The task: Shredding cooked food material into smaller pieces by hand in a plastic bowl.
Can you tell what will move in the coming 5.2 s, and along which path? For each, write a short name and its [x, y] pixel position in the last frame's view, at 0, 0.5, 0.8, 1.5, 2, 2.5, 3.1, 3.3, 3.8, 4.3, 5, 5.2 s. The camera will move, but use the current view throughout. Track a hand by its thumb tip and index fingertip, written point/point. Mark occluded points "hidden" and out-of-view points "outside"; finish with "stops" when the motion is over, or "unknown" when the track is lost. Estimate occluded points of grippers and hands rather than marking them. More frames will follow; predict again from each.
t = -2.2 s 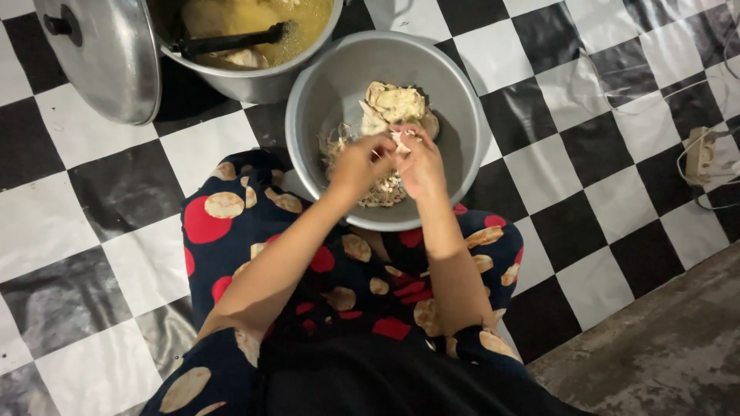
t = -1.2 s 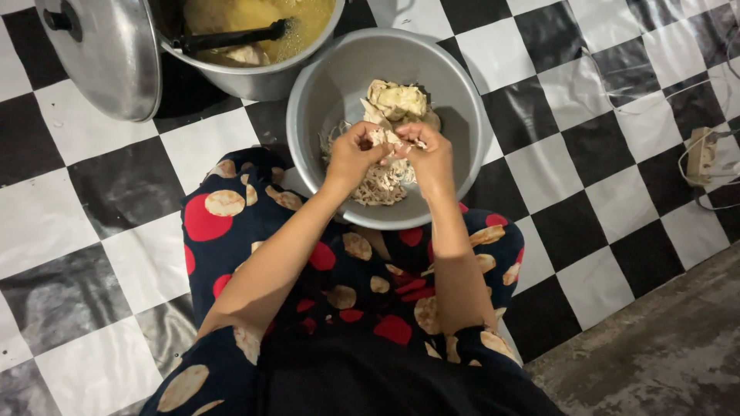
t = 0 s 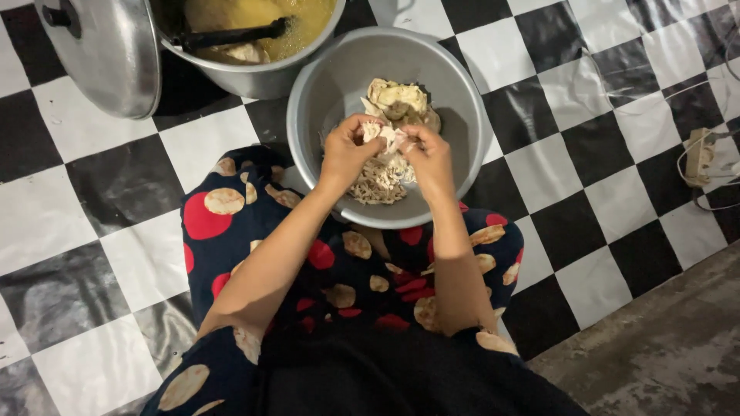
right hand: [401, 143]/[402, 132] [397, 144]/[398, 135] [397, 145]/[401, 134] [414, 139]/[406, 129] [408, 142]/[397, 130] [399, 143]/[396, 135] [394, 149]/[393, 139] [412, 144]/[405, 132] [394, 152]/[389, 142] [391, 151]/[391, 140] [398, 146]/[395, 138] [399, 144]/[398, 135]

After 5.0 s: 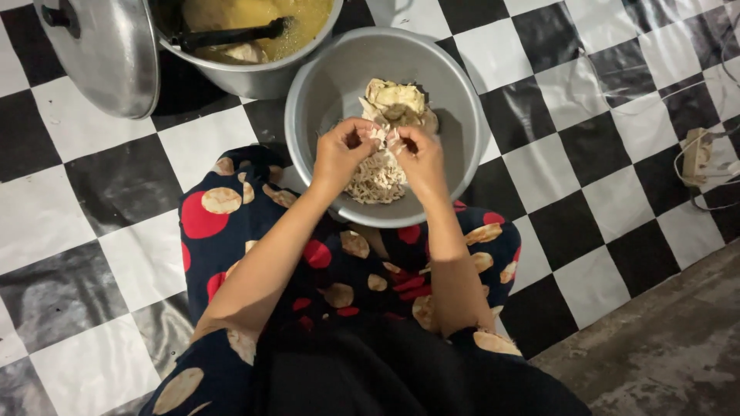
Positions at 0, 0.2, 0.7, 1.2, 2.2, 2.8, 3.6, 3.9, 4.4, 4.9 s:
piece of cooked white chicken meat: [384, 136] [384, 139] [381, 135] [381, 139] [386, 138] [383, 128] [400, 144] [367, 135] [373, 141] [373, 142]
left hand: [376, 145]/[376, 129] [378, 150]/[376, 133] [375, 145]/[374, 131] [375, 145]/[375, 132] [377, 141]/[364, 97] [379, 140]/[378, 102] [399, 145]/[388, 142] [373, 133]/[366, 114] [365, 127]/[372, 120] [368, 139]/[371, 137]
right hand: [396, 145]/[393, 137] [396, 144]/[395, 135] [406, 137]/[400, 135] [391, 147]/[384, 138] [397, 138]/[393, 126] [418, 139]/[409, 123] [405, 138]/[403, 122] [407, 147]/[413, 130] [393, 142]/[391, 125] [405, 142]/[396, 130]

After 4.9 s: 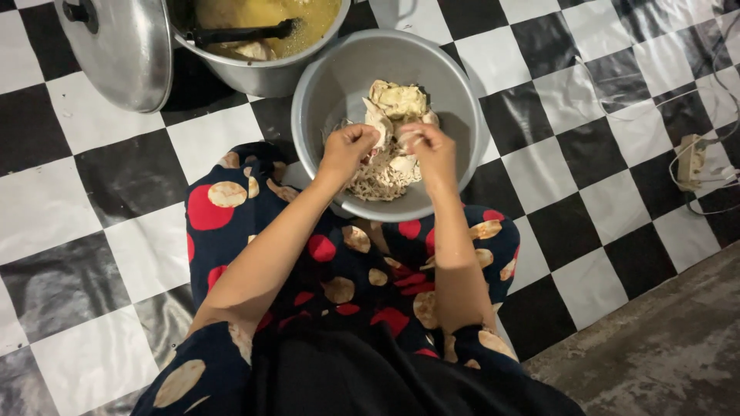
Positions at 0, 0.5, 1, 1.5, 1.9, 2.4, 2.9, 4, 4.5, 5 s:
piece of cooked white chicken meat: [379, 140] [388, 143] [393, 140] [375, 135] [395, 133] [406, 140] [393, 141] [392, 135] [399, 133] [391, 141]
left hand: [374, 137]/[377, 136] [381, 140]/[380, 140] [380, 138]/[379, 145] [374, 138]/[377, 111] [384, 138]/[377, 129] [376, 123]/[375, 135] [381, 135]/[378, 131] [378, 130]/[377, 120] [393, 153]/[390, 131] [387, 145]/[388, 137]
right hand: [411, 141]/[403, 129] [391, 143]/[394, 129] [406, 141]/[399, 129] [373, 160]/[384, 138] [415, 141]/[411, 121] [411, 144]/[411, 129] [414, 125]/[409, 126] [409, 128]/[408, 121] [421, 114]/[427, 109] [418, 127]/[421, 108]

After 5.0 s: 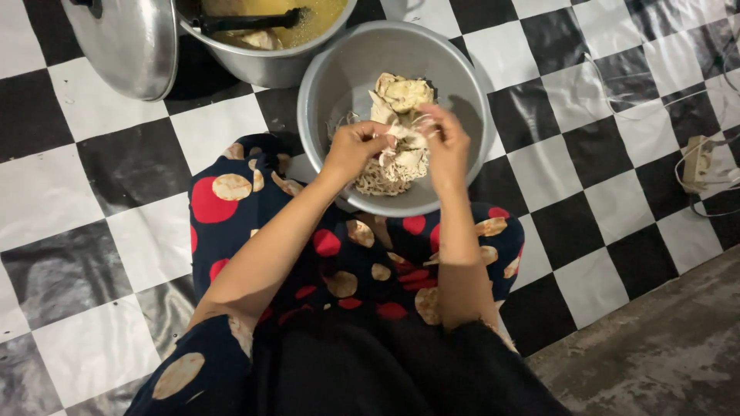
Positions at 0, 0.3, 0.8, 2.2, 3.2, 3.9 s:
left hand: [389, 142]/[390, 133] [391, 144]/[389, 138] [392, 137]/[390, 128] [391, 145]/[389, 130] [388, 136]/[379, 120] [385, 135]/[388, 121]
right hand: [421, 124]/[423, 104] [400, 142]/[401, 125] [417, 132]/[408, 122] [428, 122]/[444, 111] [399, 136]/[417, 120] [404, 129]/[403, 119]

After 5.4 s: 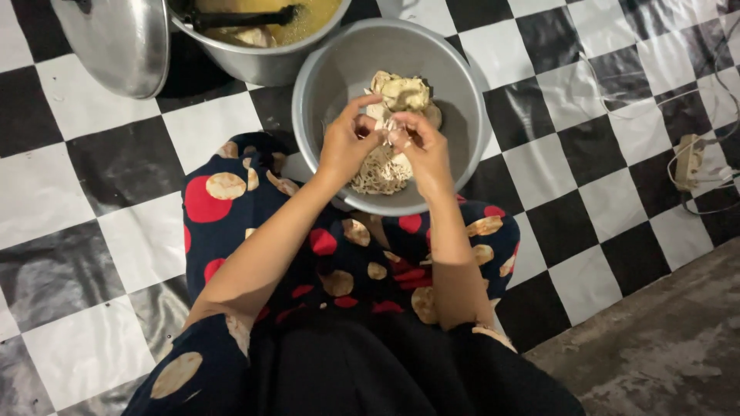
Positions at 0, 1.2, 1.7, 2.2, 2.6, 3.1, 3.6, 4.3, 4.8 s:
piece of cooked white chicken meat: [391, 128] [389, 132] [390, 132] [397, 135] [419, 135] [439, 142] [388, 127] stops
left hand: [382, 138]/[379, 102] [376, 134]/[379, 108] [379, 136]/[379, 106] [381, 140]/[379, 102] [377, 121]/[370, 114] [412, 152]/[407, 155] [383, 134]/[374, 133] [377, 139]/[371, 98] [384, 140]/[384, 121]
right hand: [390, 134]/[394, 117] [400, 140]/[397, 131] [397, 140]/[391, 132] [394, 141]/[393, 127] [419, 142]/[415, 130] [440, 141]/[437, 135] [386, 135]/[394, 111] [386, 136]/[397, 116] [391, 137]/[397, 128]

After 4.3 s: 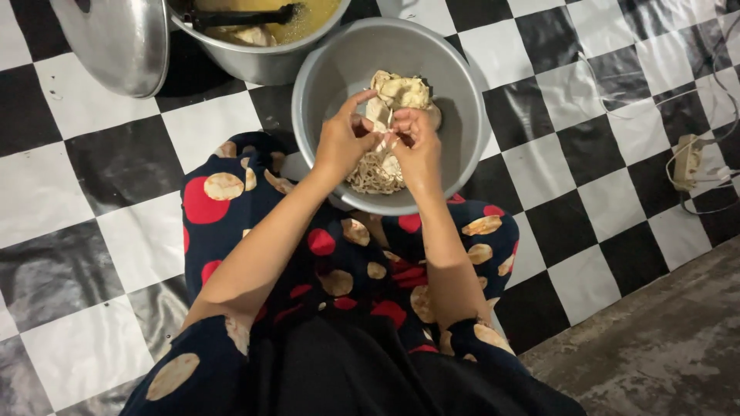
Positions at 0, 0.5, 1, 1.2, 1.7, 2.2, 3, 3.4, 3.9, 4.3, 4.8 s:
piece of cooked white chicken meat: [385, 134] [388, 131] [393, 134] [387, 130] [388, 132] [391, 134] [390, 132] [390, 132] [398, 138] [394, 133] [409, 137]
left hand: [378, 138]/[372, 97] [385, 140]/[385, 120] [383, 136]/[382, 114] [383, 136]/[383, 120] [382, 138]/[381, 124] [383, 141]/[382, 121] [378, 139]/[380, 114] [378, 137]/[379, 112] [379, 140]/[383, 111] [378, 139]/[387, 93] [391, 148]/[389, 144]
right hand: [387, 136]/[399, 116] [392, 137]/[398, 128] [404, 132]/[405, 117] [397, 134]/[394, 131] [392, 139]/[394, 130] [394, 139]/[395, 129] [392, 141]/[390, 132] [394, 143]/[390, 133] [392, 139]/[397, 132] [390, 139]/[390, 123] [411, 130]/[412, 118]

